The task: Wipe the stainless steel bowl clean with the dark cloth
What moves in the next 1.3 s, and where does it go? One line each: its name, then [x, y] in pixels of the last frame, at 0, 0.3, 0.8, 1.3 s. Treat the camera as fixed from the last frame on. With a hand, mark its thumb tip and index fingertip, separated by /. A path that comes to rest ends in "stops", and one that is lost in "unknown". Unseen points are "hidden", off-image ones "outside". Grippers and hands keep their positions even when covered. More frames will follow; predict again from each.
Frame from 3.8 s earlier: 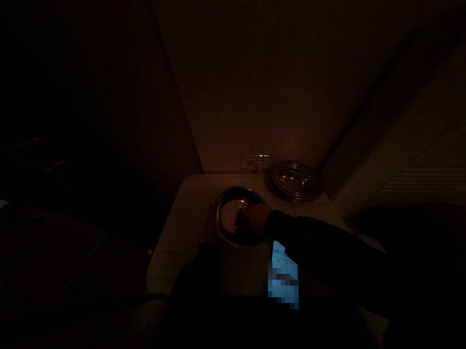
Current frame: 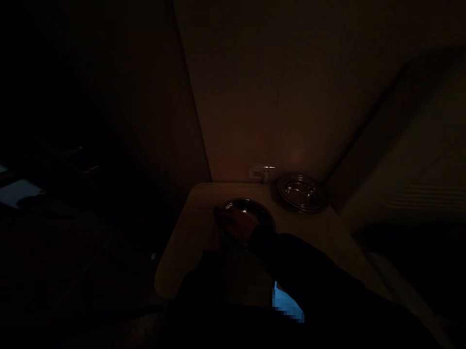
dark cloth: [221, 216] [227, 231] [224, 223] [247, 248]
right hand: [223, 225]/[214, 217] [226, 235]/[217, 230] [221, 228]/[218, 223] [243, 258]/[234, 256]

